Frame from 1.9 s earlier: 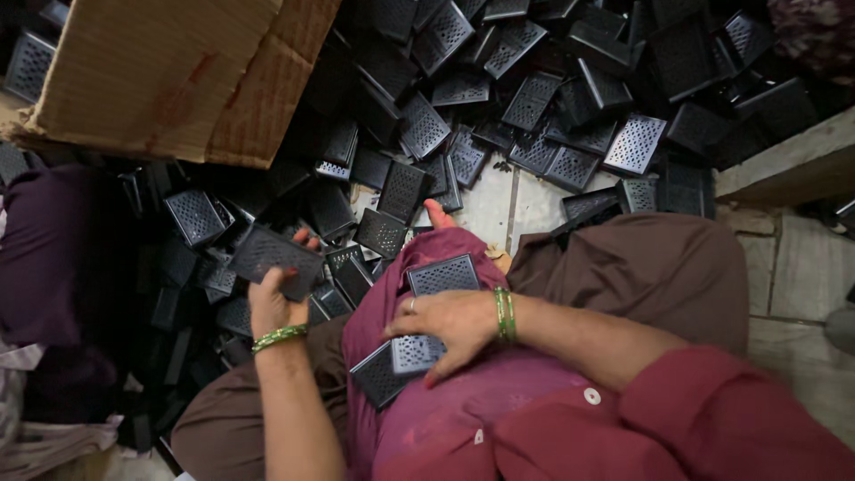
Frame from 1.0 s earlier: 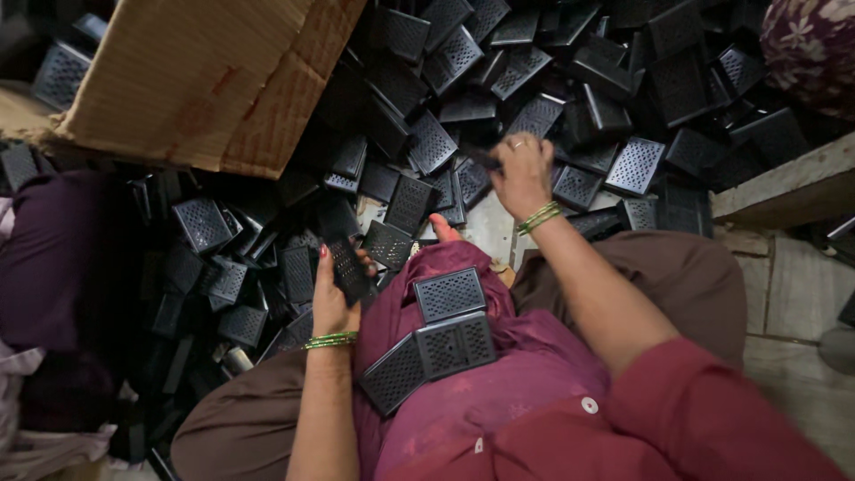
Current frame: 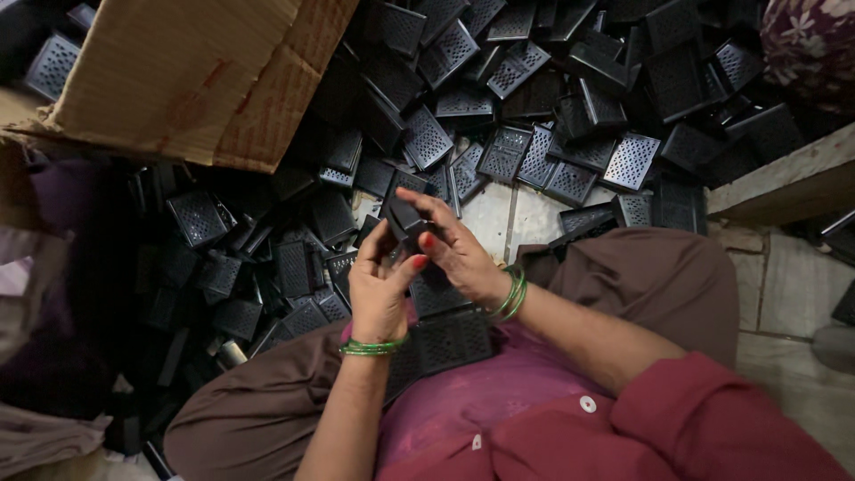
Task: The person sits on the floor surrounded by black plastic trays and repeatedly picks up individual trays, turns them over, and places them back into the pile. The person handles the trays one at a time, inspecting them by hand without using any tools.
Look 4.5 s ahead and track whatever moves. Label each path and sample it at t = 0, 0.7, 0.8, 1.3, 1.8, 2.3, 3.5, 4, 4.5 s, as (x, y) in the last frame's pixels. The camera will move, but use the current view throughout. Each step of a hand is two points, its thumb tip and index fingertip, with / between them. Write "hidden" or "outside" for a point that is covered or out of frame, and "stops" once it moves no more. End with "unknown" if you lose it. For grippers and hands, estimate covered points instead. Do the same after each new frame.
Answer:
black perforated plastic tray: (398, 235) (393, 234) (393, 238) (392, 242) (394, 251) (368, 282) (378, 377) stops
black perforated plastic tray: (409, 220) (408, 223) (407, 226) (406, 235) (408, 246) (366, 274) hidden hidden hidden
black perforated plastic tray: hidden hidden hidden hidden hidden hidden (482, 154) (468, 166) (462, 167)
left hand: (417, 259)/(391, 220) (423, 270)/(397, 226) (425, 271)/(396, 227) (427, 282)/(394, 232) (429, 291)/(385, 233) (349, 259)/(341, 266) (375, 254)/(390, 227) (370, 260)/(388, 228) (370, 260)/(395, 227)
right hand: (424, 243)/(403, 197) (426, 254)/(404, 206) (428, 255)/(404, 209) (421, 268)/(405, 215) (429, 285)/(405, 218) (386, 323)/(381, 284) (488, 164)/(504, 163) (486, 167)/(498, 143) (488, 169)/(482, 148)

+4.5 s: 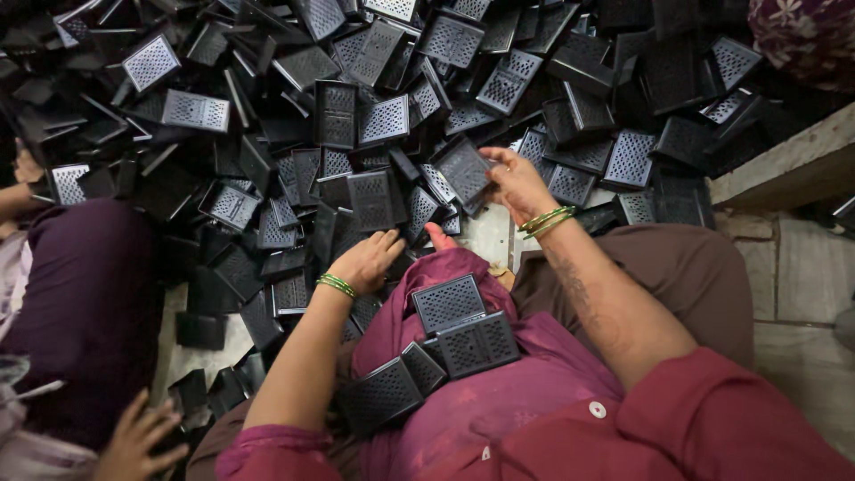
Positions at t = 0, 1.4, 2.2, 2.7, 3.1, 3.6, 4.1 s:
black perforated plastic tray: (464, 174) (393, 240) (394, 247) (417, 260) (451, 275) (474, 287) (474, 301)
black perforated plastic tray: hidden (373, 239) (375, 246) (404, 267) (440, 281) (462, 291) (464, 305)
left hand: (380, 272)/(402, 239) (406, 273)/(395, 239) (406, 284)/(395, 255) (428, 305)/(394, 247) (457, 322)/(418, 255) (470, 323)/(436, 257) (472, 323)/(433, 263)
right hand: (489, 174)/(482, 154) (411, 278)/(396, 223) (410, 305)/(394, 224) (430, 311)/(416, 222) (455, 339)/(424, 235) (456, 336)/(440, 257) (461, 346)/(442, 268)

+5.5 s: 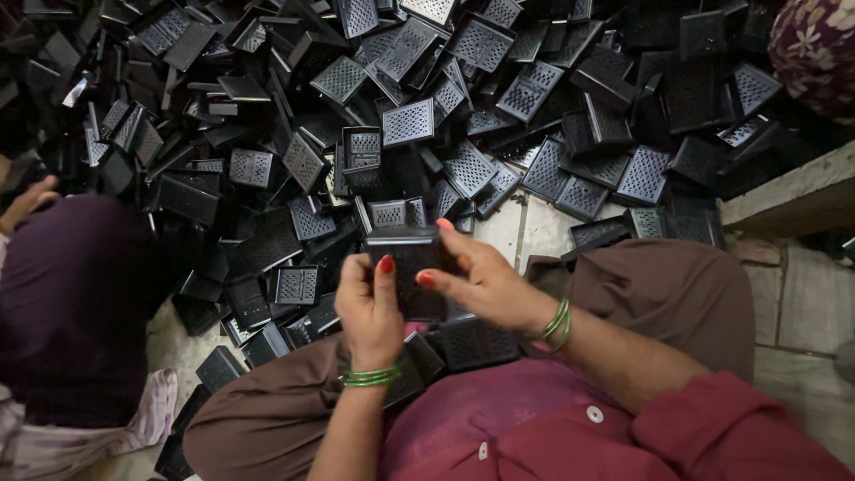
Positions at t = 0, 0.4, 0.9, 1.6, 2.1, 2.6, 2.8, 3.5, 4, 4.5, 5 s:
black perforated plastic tray: (406, 273) (363, 350) (350, 442) (350, 442) (350, 442) hidden hidden hidden hidden hidden hidden
black perforated plastic tray: (403, 277) (362, 356) hidden hidden hidden hidden hidden hidden hidden hidden hidden
black perforated plastic tray: hidden hidden (385, 231) (385, 231) (385, 231) (379, 229) (379, 236) (370, 238) (351, 225) (366, 234) (382, 252)
black perforated plastic tray: hidden hidden hidden hidden hidden (492, 183) (500, 164) (402, 187) (380, 232) (402, 240) (403, 251)
left hand: (393, 263)/(389, 268) (333, 312)/(327, 326) (357, 322)/(327, 296) (319, 219)/(310, 224) (351, 223)/(328, 206) (395, 236)/(353, 219) (393, 239)/(355, 225) (358, 242)/(348, 221) (372, 261)/(339, 210) (394, 279)/(360, 213) (398, 297)/(364, 221)
right hand: (432, 277)/(411, 244) (396, 343)/(389, 323) (502, 204)/(497, 169) (486, 218)/(485, 165) (480, 227)/(480, 174) (492, 211)/(510, 159) (497, 186)/(524, 132) (422, 196)/(417, 168) (385, 253)/(368, 202) (407, 285)/(378, 203) (412, 304)/(378, 214)

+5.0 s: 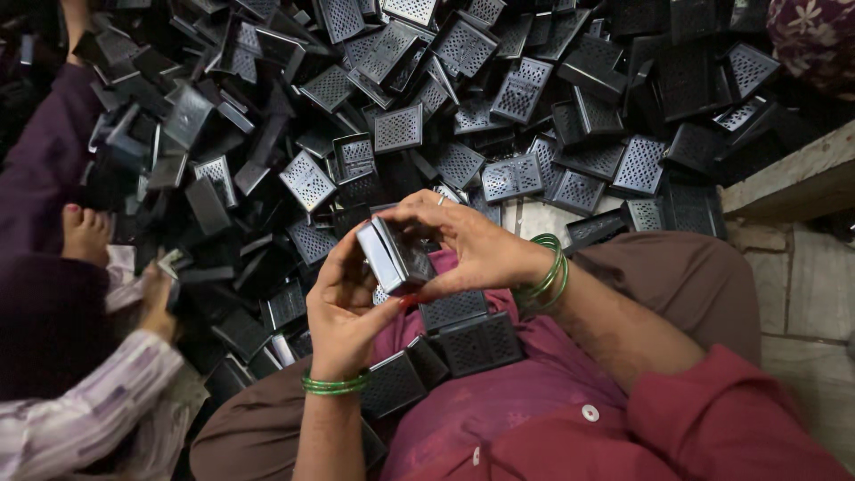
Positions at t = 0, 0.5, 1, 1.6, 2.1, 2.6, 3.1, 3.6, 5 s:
black perforated plastic tray: (381, 257) (374, 247) (403, 247) (351, 444) (379, 424) (379, 424) (379, 424) (379, 424) hidden
black perforated plastic tray: (403, 254) (401, 246) (407, 237) (356, 436) hidden hidden hidden hidden hidden
black perforated plastic tray: hidden hidden hidden hidden (419, 187) (397, 180) (387, 223) (376, 241) (385, 261)
black perforated plastic tray: (485, 218) (485, 218) (485, 218) (482, 220) (504, 226) (493, 234) (411, 240) (405, 237) (389, 255)
left hand: (401, 300)/(364, 226) (385, 288)/(370, 239) (398, 268)/(375, 240) (363, 408)/(343, 367) (429, 191)/(403, 178) (393, 188)/(378, 169) (375, 219)/(383, 203) (376, 244)/(374, 211) (356, 258)/(352, 252)
right hand: (415, 306)/(377, 218) (401, 291)/(387, 215) (411, 225)/(416, 206) (482, 214)/(509, 190) (513, 206)/(518, 187) (478, 236)/(483, 197) (409, 227)/(392, 199) (405, 236)/(391, 194) (399, 248)/(405, 238)

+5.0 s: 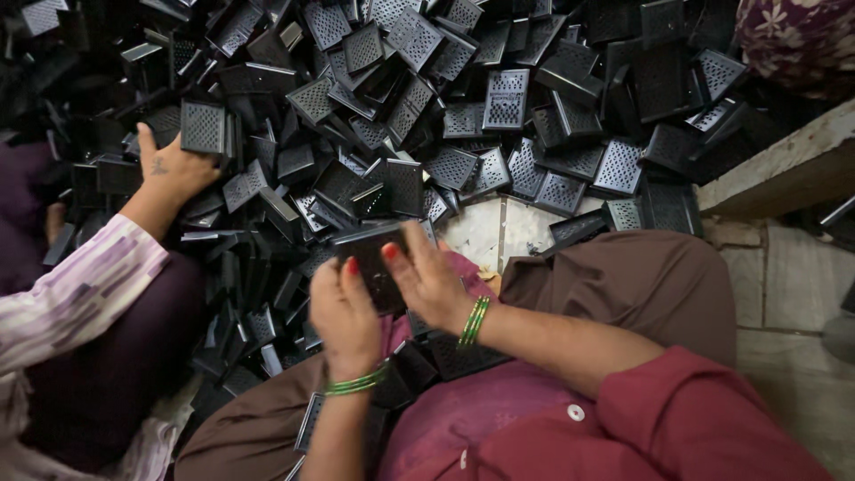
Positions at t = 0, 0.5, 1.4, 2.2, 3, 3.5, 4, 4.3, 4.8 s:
black perforated plastic tray: (373, 267) (356, 425) hidden hidden hidden hidden hidden hidden hidden
black perforated plastic tray: (377, 261) (360, 420) hidden hidden hidden hidden hidden hidden hidden
black perforated plastic tray: hidden (428, 247) (445, 249) (444, 202) (439, 180) (447, 169) (430, 192) (435, 202) (434, 200)
black perforated plastic tray: hidden hidden (411, 140) (416, 174) (428, 181) (425, 173) (418, 196) (423, 204) (427, 203)
left hand: (344, 265)/(340, 259) (342, 445)/(337, 405) (422, 152)/(404, 132) (399, 178)/(392, 170) (443, 201)/(418, 173) (439, 214)/(406, 171) (438, 250)/(397, 186) (439, 252)/(407, 176) (419, 211)/(442, 213)
right hand: (386, 254)/(392, 243) (425, 238)/(427, 203) (459, 260)/(457, 250) (459, 156)/(420, 162) (468, 154)/(436, 137) (451, 188)/(449, 127) (438, 233)/(425, 142) (426, 249)/(435, 145) (435, 176)/(439, 131)

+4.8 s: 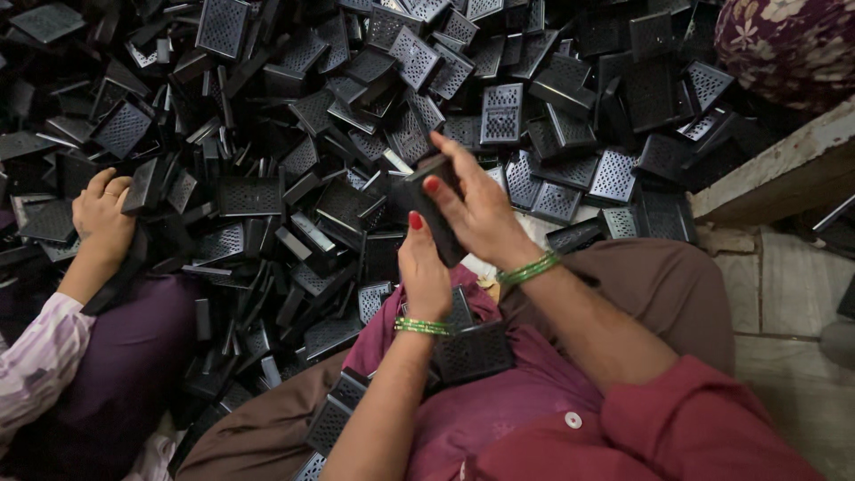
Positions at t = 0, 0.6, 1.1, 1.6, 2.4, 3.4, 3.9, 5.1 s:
black perforated plastic tray: (434, 207) (416, 231) (480, 349) stops
black perforated plastic tray: (427, 211) (413, 236) (480, 354) hidden hidden hidden hidden hidden
black perforated plastic tray: hidden hidden hidden hidden (376, 220) (378, 228) (369, 219) (350, 234)
black perforated plastic tray: hidden (492, 188) (458, 181) (500, 229) (493, 226) (409, 229) (390, 223) (369, 235)
left hand: (420, 219)/(443, 221) (400, 206)/(390, 211) (478, 364)/(451, 336) (406, 203)/(415, 202) (379, 227)/(359, 194) (398, 249)/(383, 216) (400, 255)/(373, 210) (352, 239)/(351, 218)
right hand: (435, 184)/(439, 142) (433, 200)/(425, 189) (459, 211)/(458, 175) (464, 178)/(478, 167) (480, 241)/(481, 197) (415, 234)/(397, 175) (413, 247)/(392, 200) (391, 273)/(371, 226)

